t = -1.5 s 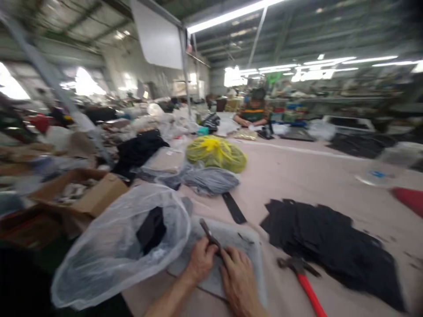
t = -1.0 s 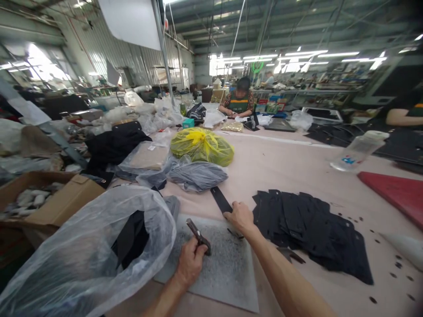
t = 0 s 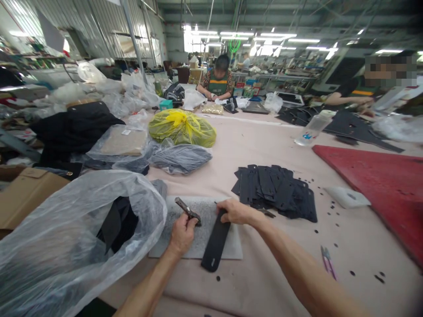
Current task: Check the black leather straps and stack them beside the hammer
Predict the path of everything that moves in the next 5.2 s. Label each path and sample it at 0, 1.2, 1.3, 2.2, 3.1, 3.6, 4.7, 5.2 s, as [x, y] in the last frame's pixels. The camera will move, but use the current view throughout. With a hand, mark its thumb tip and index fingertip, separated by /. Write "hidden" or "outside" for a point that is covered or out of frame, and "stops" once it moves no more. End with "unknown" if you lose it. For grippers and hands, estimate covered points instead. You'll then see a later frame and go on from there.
metal hole punch: [188, 210] [187, 211] [188, 212] [211, 206] [213, 207] [217, 208] [222, 207] [222, 207]
red-handled claw hammer: [270, 216] [270, 216] [270, 216] [270, 216] [270, 216] [270, 216] [312, 201] [376, 205]
left hand: [195, 219]/[198, 217] [195, 219]/[198, 217] [195, 219]/[198, 216] [218, 212]/[223, 211] [220, 213]/[224, 211] [221, 213]/[225, 211] [220, 215]/[223, 216] [220, 216]/[223, 216]
right hand: [226, 222]/[219, 218] [213, 241]/[217, 212] [214, 246]/[214, 216] [217, 246]/[222, 225] [219, 246]/[222, 224] [235, 242]/[234, 225] [305, 227]/[298, 235] [317, 231]/[310, 233]

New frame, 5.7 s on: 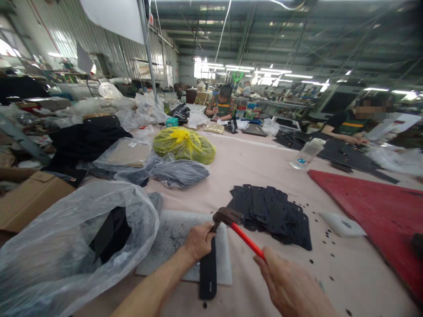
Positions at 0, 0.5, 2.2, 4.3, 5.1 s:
metal hole punch: [215, 226] [213, 225] [188, 223] [193, 224] [193, 224]
black leather strap: [208, 266] [208, 266] [238, 259] hidden hidden
red-handled claw hammer: [254, 247] [263, 261] [275, 274] stops
left hand: [211, 234]/[214, 234] [211, 233]/[214, 234] [197, 231]/[200, 231] stops
right hand: [265, 258]/[273, 272] [265, 263]/[263, 273] [241, 261]/[240, 265] [219, 213]/[213, 211] [195, 281]/[202, 254]

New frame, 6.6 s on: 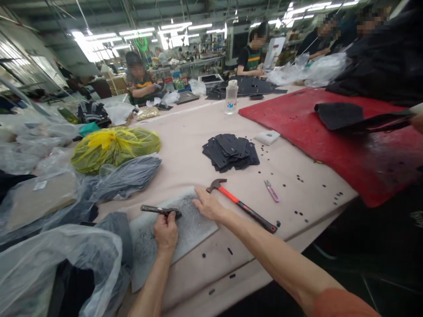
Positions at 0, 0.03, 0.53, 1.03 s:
right hand: [195, 201]/[195, 189] [198, 208]/[197, 195] [183, 305]/[182, 265] [295, 260]/[290, 238]

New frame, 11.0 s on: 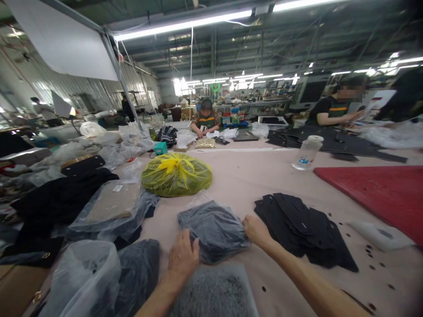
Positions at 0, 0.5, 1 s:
left hand: [193, 240]/[191, 238] [202, 239]/[198, 250] [176, 192]/[170, 203]
right hand: [240, 223]/[245, 225] [231, 202]/[234, 210] [224, 165]/[224, 172]

